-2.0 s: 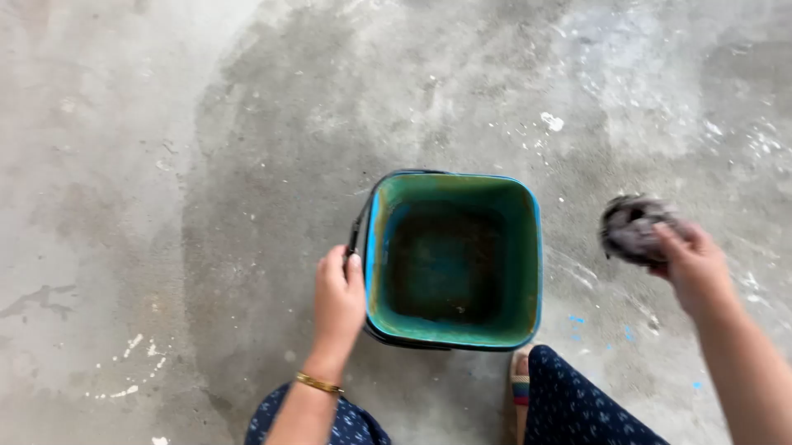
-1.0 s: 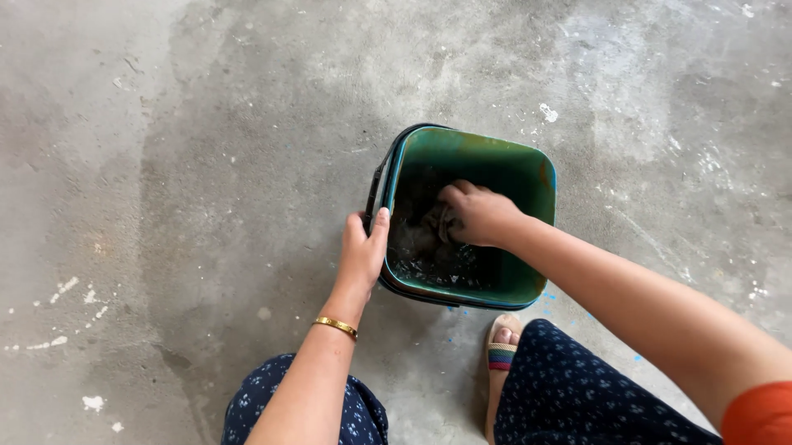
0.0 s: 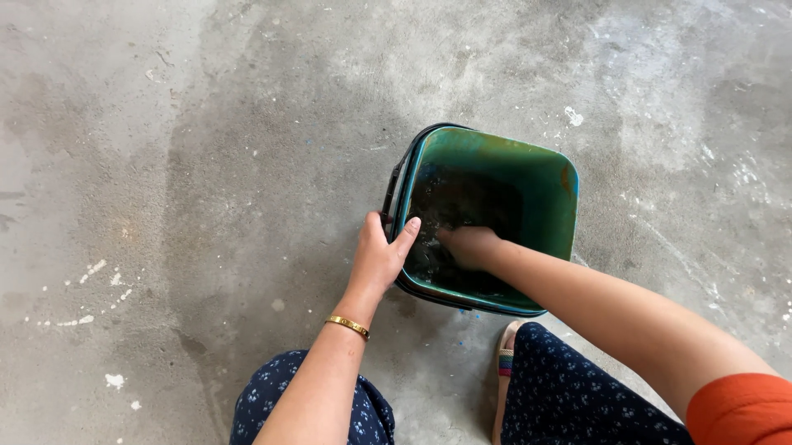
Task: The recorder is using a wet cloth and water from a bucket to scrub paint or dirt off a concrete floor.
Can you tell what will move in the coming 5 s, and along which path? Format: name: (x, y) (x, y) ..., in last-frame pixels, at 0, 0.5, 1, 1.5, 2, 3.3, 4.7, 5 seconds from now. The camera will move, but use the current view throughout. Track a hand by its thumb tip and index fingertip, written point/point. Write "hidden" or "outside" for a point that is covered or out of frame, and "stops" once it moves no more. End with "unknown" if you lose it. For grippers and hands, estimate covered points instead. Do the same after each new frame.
blue square plastic bucket: (484, 220) (484, 220) (493, 219) (316, 318) outside outside stops
grey cleaning cloth: (443, 250) (464, 251) (461, 249) (461, 249) (461, 249) (172, 397) (41, 394) (55, 389)
left hand: (417, 221)/(388, 216) (420, 239)/(384, 239) (420, 246)/(413, 255) (250, 401)/(264, 396) outside (135, 435)/(123, 419) outside outside
right hand: (454, 247)/(446, 240) (466, 223)/(455, 203) (573, 191)/(570, 190) (392, 187)/(396, 190) (120, 384)/(145, 380) (267, 284)/(282, 271) outside outside

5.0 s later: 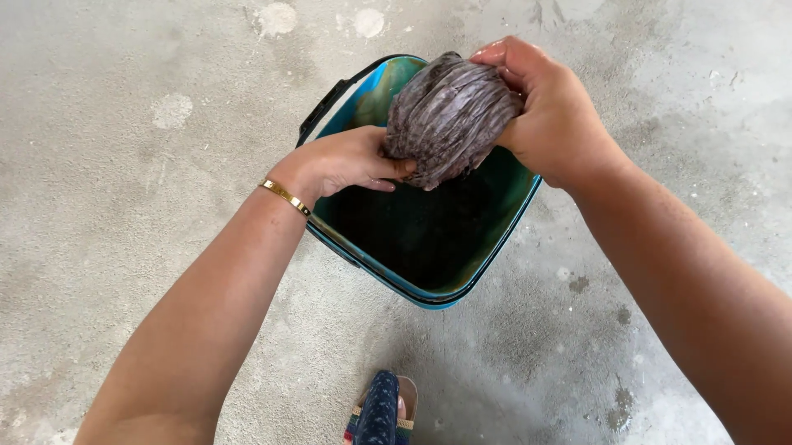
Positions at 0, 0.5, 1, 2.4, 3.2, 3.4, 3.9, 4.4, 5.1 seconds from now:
blue square plastic bucket: (418, 195) (418, 195) (418, 195) (418, 195) (418, 195) (418, 195) (453, 188) (482, 181) (483, 198)
grey cleaning cloth: (450, 119) (452, 118) (449, 102) (434, 123) (593, 123) (654, 209) (585, 256) (587, 222) (581, 273)
left hand: (414, 171)/(422, 154) (419, 171)/(433, 155) (424, 148)/(444, 111) (414, 154)/(430, 134) (462, 156)/(460, 124) (478, 140)/(476, 109) (535, 187)/(540, 153) (538, 178)/(549, 147) (532, 178)/(545, 152)
right hand: (466, 128)/(469, 69) (472, 123)/(472, 66) (479, 100)/(481, 57) (477, 148)/(479, 80) (657, 127)/(661, 98) (689, 213)/(727, 195) (591, 269)/(633, 241) (608, 229)/(632, 206) (605, 284)/(631, 261)

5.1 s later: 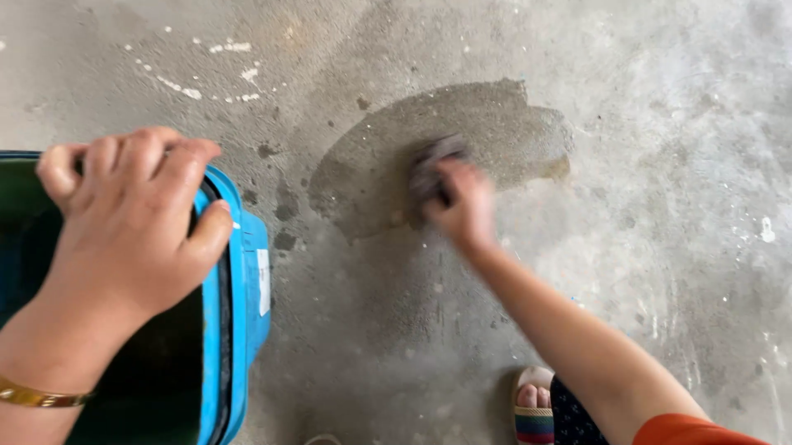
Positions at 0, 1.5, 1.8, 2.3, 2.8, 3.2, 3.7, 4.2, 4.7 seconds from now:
blue square plastic bucket: (136, 303) (228, 280) (229, 288) (234, 288) (240, 298) (171, 279) (133, 269) (97, 273) (98, 252)
grey cleaning cloth: (436, 173) (432, 293) (606, 234) (454, 259) (506, 120) (391, 155) (460, 62) (405, 88) (441, 23)
left hand: (215, 205)/(208, 160) (264, 192)/(253, 144) (269, 210)/(261, 172) (277, 205)/(268, 173) (296, 195)/(285, 181) (299, 196)/(281, 190) (308, 197)/(288, 190) (304, 191)/(283, 192) (291, 187)/(289, 184)
right hand: (434, 201)/(439, 166) (454, 323)/(449, 293) (602, 257)/(628, 232) (482, 285)/(475, 252) (486, 142)/(515, 114) (425, 152)/(397, 142) (447, 88)/(458, 60) (426, 117)/(421, 73) (429, 48)/(452, 18)

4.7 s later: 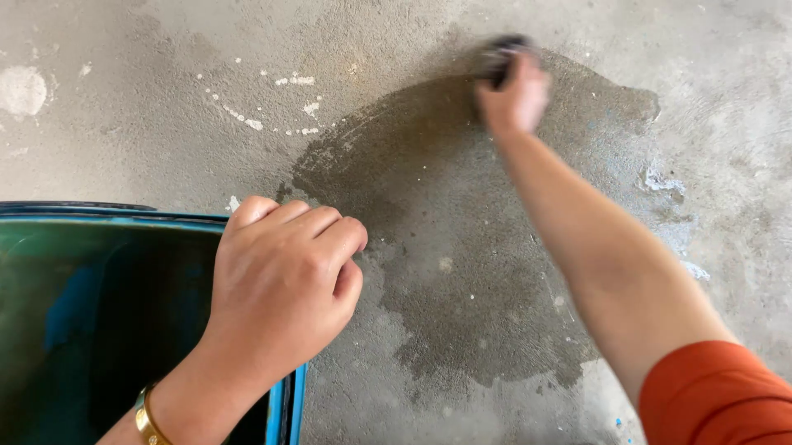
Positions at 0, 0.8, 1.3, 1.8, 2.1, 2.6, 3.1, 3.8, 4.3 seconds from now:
blue square plastic bucket: (142, 324) (118, 338) (102, 400) (77, 399) (68, 400) (101, 395) (238, 374) (223, 331) hidden
grey cleaning cloth: (501, 62) (639, 121) (364, 291) (574, 176) (376, 263) (485, 228) (432, 365) (436, 397) (702, 392)
left hand: (345, 258)/(344, 258) (340, 270)/(343, 258) (336, 263)/(333, 263) (333, 255)/(327, 264) (330, 254)/(326, 263) (339, 264)/(331, 271) (284, 263)/(285, 233) (273, 232)/(273, 206) unknown
right hand: (485, 86)/(514, 57) (618, 159)/(656, 128) (391, 327)/(374, 290) (573, 205)/(612, 180) (389, 298)/(373, 266) (503, 240)/(503, 204) (479, 388)/(461, 368) (472, 437)/(471, 408) (658, 410)/(697, 401)

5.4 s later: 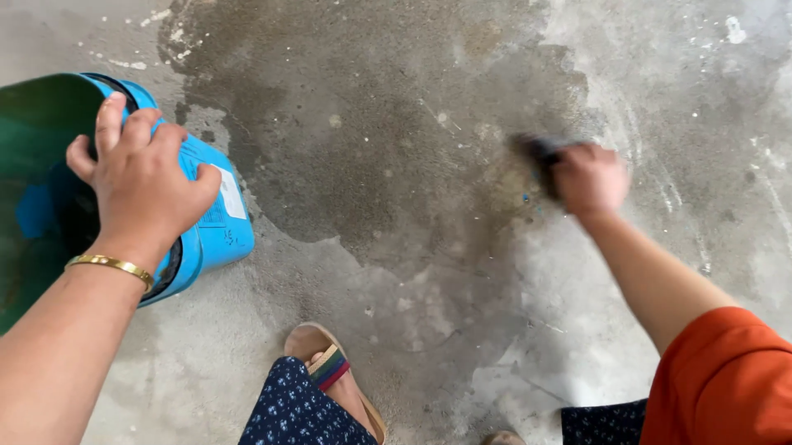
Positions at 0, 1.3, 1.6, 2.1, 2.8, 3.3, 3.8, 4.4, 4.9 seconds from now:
blue square plastic bucket: (111, 198) (163, 193) (172, 199) (162, 196) (157, 190) (160, 189) (172, 199) (160, 194) (159, 195)
grey cleaning cloth: (547, 161) (609, 179) (580, 158) (497, 179) (480, 136) (362, 208) (566, 182) (484, 205) (515, 204)
right hand: (559, 168)/(561, 163) (598, 185)/(637, 171) (628, 135)/(629, 131) (575, 193)/(576, 187) (482, 161)/(487, 129) (402, 220)/(387, 195) (564, 184)/(580, 164) (506, 213)/(515, 194) (523, 195)/(521, 179)

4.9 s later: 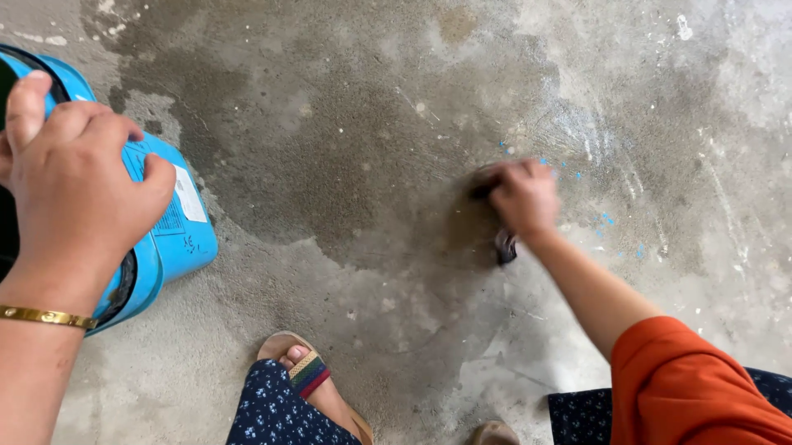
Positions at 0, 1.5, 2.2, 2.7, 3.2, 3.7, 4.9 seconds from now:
blue square plastic bucket: (97, 200) hidden (248, 236) stops
grey cleaning cloth: (497, 198) (629, 203) (582, 234) (467, 268) (656, 281) (615, 286) (565, 289)
right hand: (505, 189)/(503, 172) (619, 212)/(655, 187) (586, 252)/(589, 236) (482, 296)/(478, 275) (640, 291)/(652, 280) (616, 301)/(625, 287) (558, 317)/(565, 299)

